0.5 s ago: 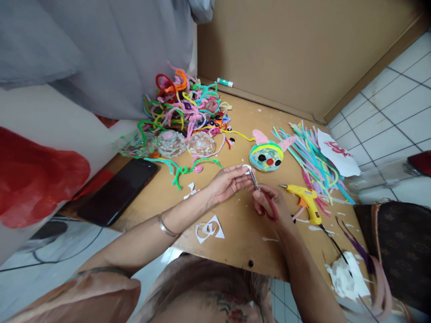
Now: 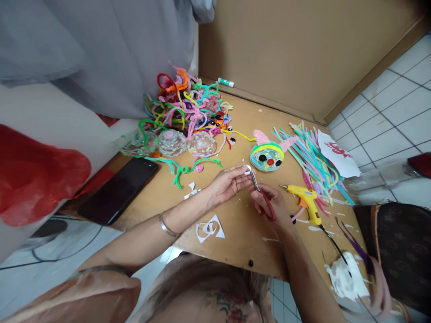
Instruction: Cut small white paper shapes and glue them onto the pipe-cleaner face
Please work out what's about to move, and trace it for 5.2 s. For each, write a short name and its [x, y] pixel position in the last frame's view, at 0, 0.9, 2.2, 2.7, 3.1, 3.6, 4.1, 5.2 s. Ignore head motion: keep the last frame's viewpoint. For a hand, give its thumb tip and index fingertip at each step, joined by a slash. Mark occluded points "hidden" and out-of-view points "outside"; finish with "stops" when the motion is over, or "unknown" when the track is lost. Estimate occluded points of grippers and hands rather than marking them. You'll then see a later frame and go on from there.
small white paper piece: [248, 170] [249, 171] [251, 176] stops
left hand: [247, 168]/[251, 170] [248, 171]/[251, 172] [256, 173]/[253, 176] [256, 175]/[254, 174] [256, 173]/[252, 175] [256, 177]/[251, 178] [255, 180]/[253, 179] [255, 176]/[254, 177]
right hand: [250, 192]/[249, 193] [251, 195]/[251, 199] [255, 199]/[253, 198] [260, 195]/[256, 197] [259, 199]/[256, 199] [259, 201]/[256, 200] [261, 199]/[258, 202] [263, 199]/[257, 199]

